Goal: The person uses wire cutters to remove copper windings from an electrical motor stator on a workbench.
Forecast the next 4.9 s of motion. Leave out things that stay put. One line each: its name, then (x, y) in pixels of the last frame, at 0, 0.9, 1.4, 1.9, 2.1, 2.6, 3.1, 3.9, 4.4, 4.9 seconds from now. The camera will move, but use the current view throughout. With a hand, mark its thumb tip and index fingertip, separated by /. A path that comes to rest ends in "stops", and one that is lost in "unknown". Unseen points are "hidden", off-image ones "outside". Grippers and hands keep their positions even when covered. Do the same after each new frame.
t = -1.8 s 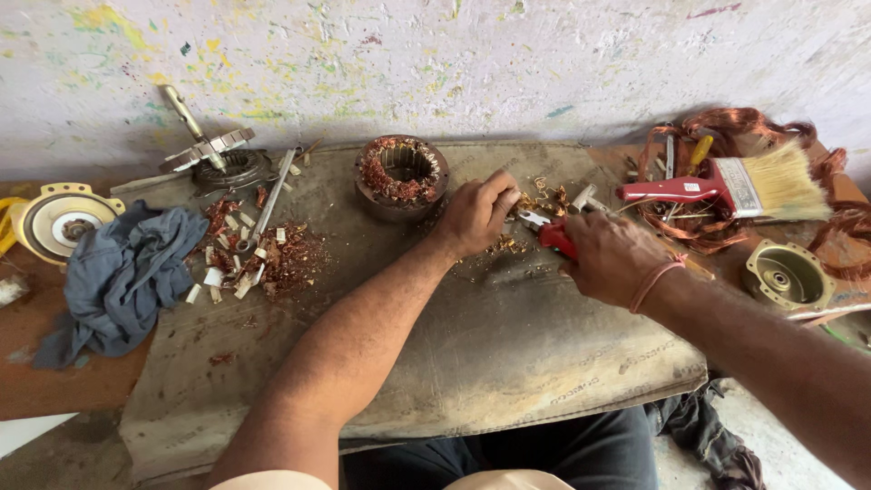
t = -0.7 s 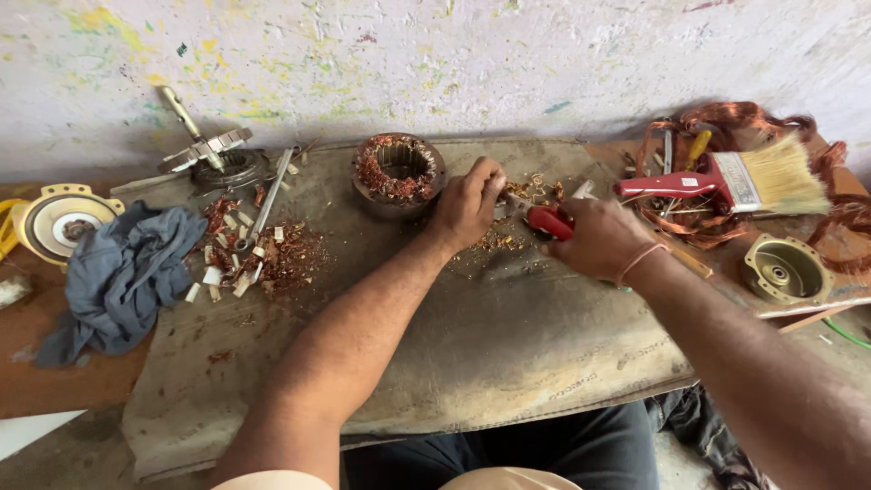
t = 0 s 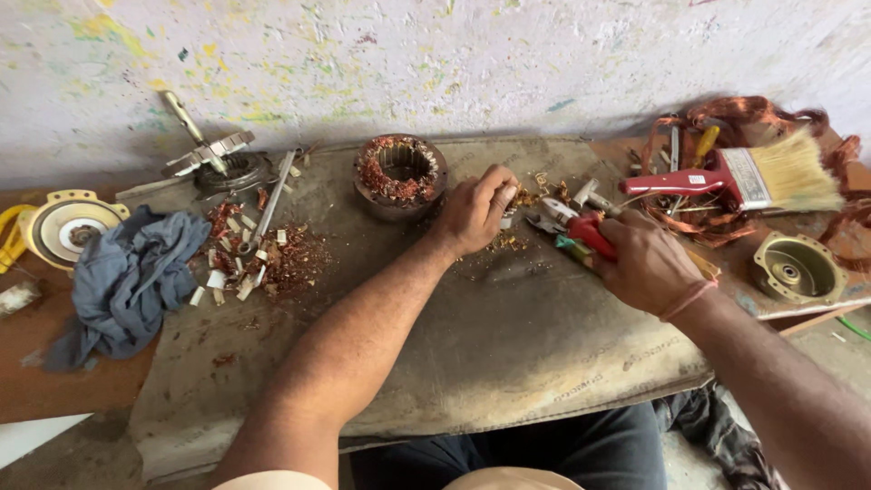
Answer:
red-handled wire cutters: (582, 229) (547, 222) (549, 225) (555, 218) (565, 222) (571, 231) (593, 216) (585, 224) (610, 214) (630, 205)
small motor stator: (504, 215) (502, 218) (502, 216) (500, 212) (500, 216) (507, 224) (506, 225) stops
left hand: (511, 187)/(511, 186) (516, 189)/(520, 189) (511, 188)/(512, 190) (504, 178)/(506, 172) (511, 190)/(516, 184) (516, 225)/(519, 187) (521, 199)/(517, 192) (518, 202)/(512, 197) (507, 152)/(510, 150) (525, 191)/(531, 175)
right hand: (589, 259)/(599, 238) (559, 241)/(567, 224) (554, 254)/(565, 226) (550, 242)/(569, 238) (570, 237)/(604, 204) (570, 241)/(586, 226) (606, 232)/(609, 221) (596, 240)/(610, 235) (608, 227)/(621, 229) (620, 217)/(628, 219)

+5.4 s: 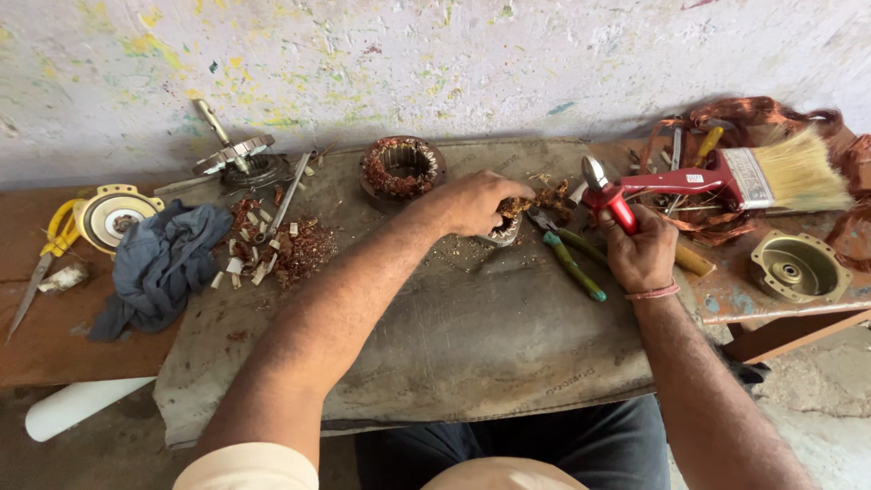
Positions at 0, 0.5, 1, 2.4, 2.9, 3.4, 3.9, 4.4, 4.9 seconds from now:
red-handled wire cutters: (610, 200) (610, 201) (629, 184) (555, 226) (557, 223) (548, 230) (556, 224) stops
left hand: (503, 219)/(537, 196) (501, 203)/(528, 169) (514, 246)/(497, 232) (522, 242)/(497, 226) (511, 241)/(495, 224) (513, 252)/(497, 229) stops
right hand: (602, 209)/(618, 222) (605, 213)/(614, 216) (627, 208)/(613, 204) (549, 243)/(562, 249) (564, 250)/(579, 250) (549, 254)/(563, 244) (574, 236)/(582, 215) (584, 243)/(585, 208) (579, 236)/(585, 212)

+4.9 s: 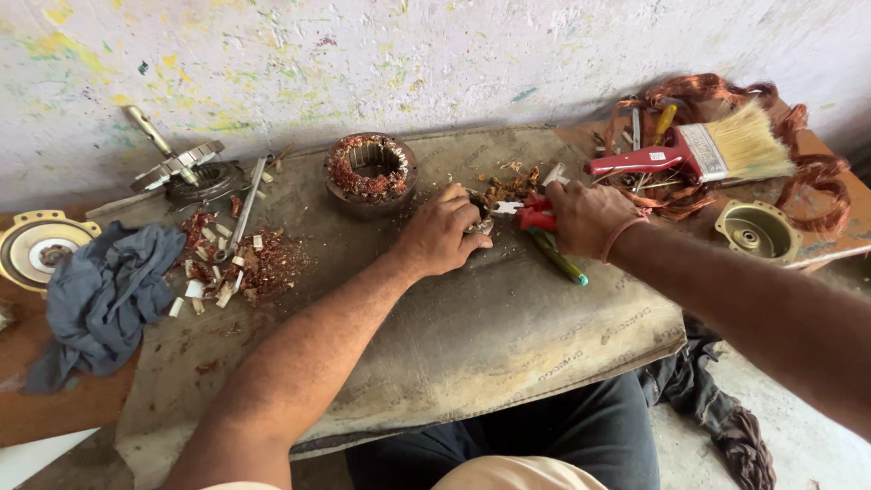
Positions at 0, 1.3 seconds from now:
red-handled wire cutters: (536, 214) (588, 205)
right hand: (554, 225)/(558, 200) (601, 230)/(612, 217)

